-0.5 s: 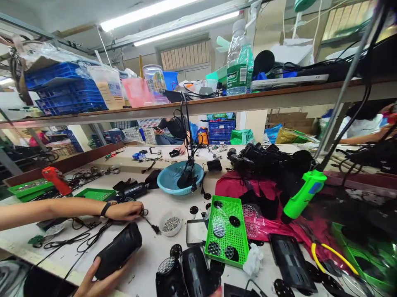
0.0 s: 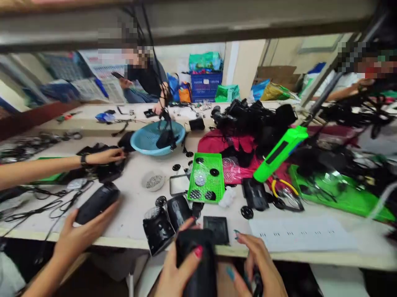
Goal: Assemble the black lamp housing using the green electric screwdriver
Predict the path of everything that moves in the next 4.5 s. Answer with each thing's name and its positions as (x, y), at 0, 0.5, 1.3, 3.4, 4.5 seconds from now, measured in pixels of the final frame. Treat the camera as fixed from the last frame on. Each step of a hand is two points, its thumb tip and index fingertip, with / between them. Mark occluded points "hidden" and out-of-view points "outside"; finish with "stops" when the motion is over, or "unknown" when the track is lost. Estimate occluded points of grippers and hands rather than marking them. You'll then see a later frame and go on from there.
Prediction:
black lamp housing with power cord: (196, 262) (196, 255) (207, 267) (175, 296) outside
left hand: (185, 239)/(177, 214) (192, 246)/(194, 241) (206, 255)/(195, 236) (159, 288)/(172, 281) outside/(171, 283)
right hand: (240, 262)/(235, 239) (270, 237)/(272, 236) (277, 233)/(273, 231) (243, 239)/(243, 224) (244, 236)/(245, 220)

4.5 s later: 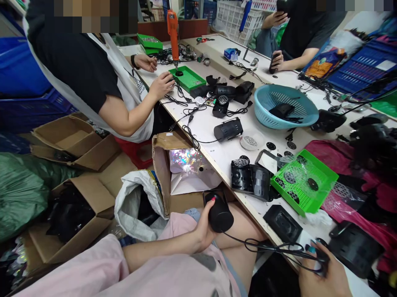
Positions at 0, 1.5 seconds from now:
black lamp housing with power cord: (218, 211) (224, 223)
left hand: (213, 199)/(221, 203) (220, 210)/(228, 212)
right hand: (311, 249)/(319, 242) (309, 247)/(307, 239)

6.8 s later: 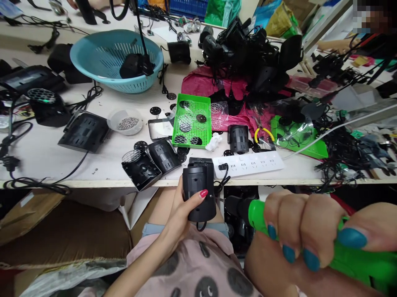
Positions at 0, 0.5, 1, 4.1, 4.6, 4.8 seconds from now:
black lamp housing with power cord: (86, 132) (86, 132) (86, 132) (73, 133) (93, 153) (103, 163)
green electric screwdriver: hidden hidden (329, 121) (299, 53) stops
left hand: (206, 190)/(195, 171) (207, 192)/(197, 174) (209, 197)/(183, 167) (83, 131)/(74, 132) unknown
right hand: (392, 254)/(355, 260) (350, 220)/(317, 222) (342, 129)/(312, 112) (160, 228)/(153, 235) (61, 289)/(62, 228) (101, 278)/(102, 278)

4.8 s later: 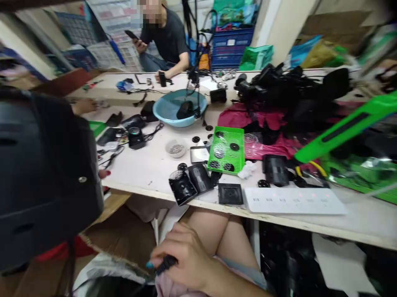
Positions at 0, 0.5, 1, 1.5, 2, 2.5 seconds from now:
black lamp housing with power cord: (165, 171) (207, 211) (209, 239) (205, 250) (196, 255) (199, 254)
right hand: (153, 264)/(152, 266) (280, 231)/(268, 221) (271, 198)/(261, 191) (263, 204)/(259, 193) (261, 200)/(258, 191) (260, 203)/(258, 192)

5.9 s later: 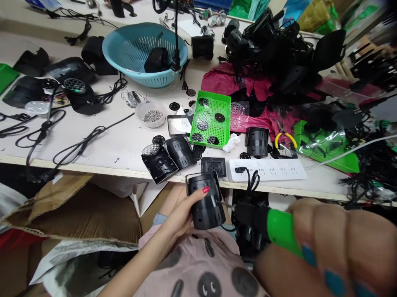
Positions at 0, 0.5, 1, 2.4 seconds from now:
black lamp housing with power cord: (205, 200) (205, 191) (198, 187) (151, 237)
left hand: (208, 189)/(206, 183) (198, 183)/(198, 182) (187, 176)/(203, 176) (126, 244)/(160, 217)

